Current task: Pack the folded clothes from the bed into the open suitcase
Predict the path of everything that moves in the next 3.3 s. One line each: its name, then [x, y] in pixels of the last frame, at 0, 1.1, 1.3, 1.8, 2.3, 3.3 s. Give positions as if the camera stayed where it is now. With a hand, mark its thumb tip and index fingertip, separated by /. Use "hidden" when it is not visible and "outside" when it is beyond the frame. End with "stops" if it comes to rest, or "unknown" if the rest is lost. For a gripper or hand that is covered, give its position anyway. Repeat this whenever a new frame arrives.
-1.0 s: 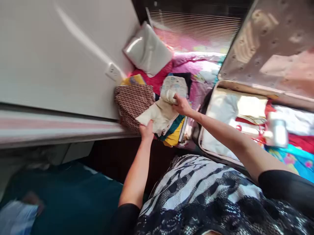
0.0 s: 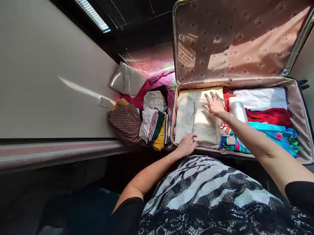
cream folded garment: [207, 123] [173, 124] stops
pinkish-white folded garment: [147, 124] [146, 123] [145, 123] [145, 123] [147, 123] [127, 124]
left hand: [198, 143]/[199, 139] [145, 130]/[143, 134] [147, 130]/[144, 133] [148, 135]/[144, 133] [144, 132]/[142, 132] [114, 123]/[110, 124]
right hand: [203, 106]/[204, 96] [153, 114]/[155, 112] [153, 114]/[153, 112] [152, 113]/[152, 111] [145, 109]/[149, 106] [141, 120]/[146, 118]

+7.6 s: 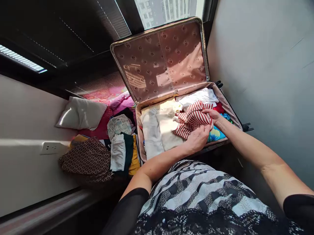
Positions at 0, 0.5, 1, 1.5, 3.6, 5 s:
red and white striped garment: [194, 119] [208, 124] [201, 122] [212, 111] [209, 114] [209, 114]
plain white folded garment: [118, 153] [118, 153] [118, 153] [118, 153] [101, 153] [154, 114]
left hand: [203, 135]/[208, 128] [200, 134]/[200, 124] [207, 142]/[206, 138] [219, 129]/[222, 124] [103, 166]/[106, 159] [147, 134]/[149, 127]
right hand: [199, 114]/[195, 113] [213, 104]/[214, 105] unknown

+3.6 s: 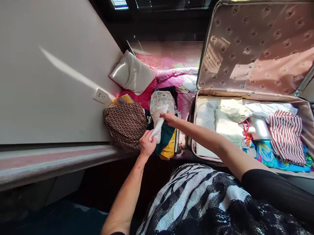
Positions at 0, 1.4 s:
plain white folded garment: [158, 124] [222, 108]
left hand: [153, 136]/[157, 130] [200, 124]/[205, 119]

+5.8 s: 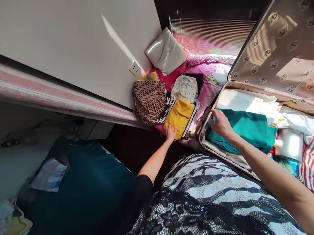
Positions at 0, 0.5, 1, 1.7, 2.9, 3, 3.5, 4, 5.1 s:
yellow folded garment: [179, 117] [176, 115] [207, 104] [280, 166] [277, 170] stops
white shirt with red lettering: hidden hidden [176, 112] [176, 112] [180, 116] [182, 117] [183, 117] [185, 123] outside
left hand: [176, 129]/[175, 125] [171, 132]/[174, 126] [177, 120]/[180, 118] [245, 162]/[246, 162] [178, 120]/[172, 116] [176, 121]/[170, 116] [176, 122]/[174, 119] [169, 127]/[172, 119] outside

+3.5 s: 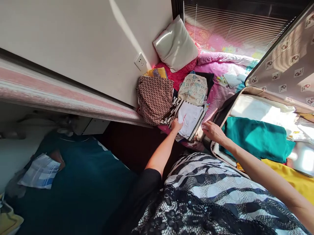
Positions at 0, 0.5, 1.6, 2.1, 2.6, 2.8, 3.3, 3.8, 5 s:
white shirt with red lettering: [189, 119] [198, 130] outside outside outside stops
black and white striped shirt: [176, 111] [176, 111] [176, 111] [176, 111] [176, 111] [184, 117] [186, 109] [219, 114] [258, 139]
left hand: [183, 125]/[180, 121] [184, 135]/[185, 126] outside [261, 133]/[254, 129] [191, 134]/[188, 129] [192, 135]/[189, 128] [173, 117]/[176, 117] [217, 102]/[217, 103] [229, 151]/[236, 143]
right hand: [203, 129]/[200, 126] [226, 127]/[210, 123] outside outside outside [261, 138]/[268, 130] [200, 123]/[201, 103] [266, 121]/[269, 112] [248, 150]/[249, 140]

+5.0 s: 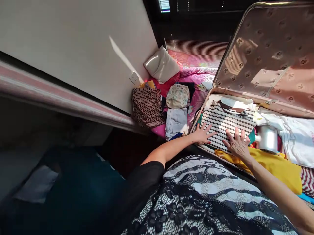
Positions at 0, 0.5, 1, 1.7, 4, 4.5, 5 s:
white garment with blue trim: [177, 123] hidden hidden [167, 110] [273, 125] stops
brown striped folded garment: hidden [174, 135] [174, 135] [174, 135] hidden [175, 126] hidden
right hand: [224, 140]/[224, 131] [221, 141]/[226, 132] [221, 139]/[223, 133] [219, 135]/[220, 130] [237, 137]/[245, 131] [229, 135]/[233, 130] [225, 141]/[215, 129]

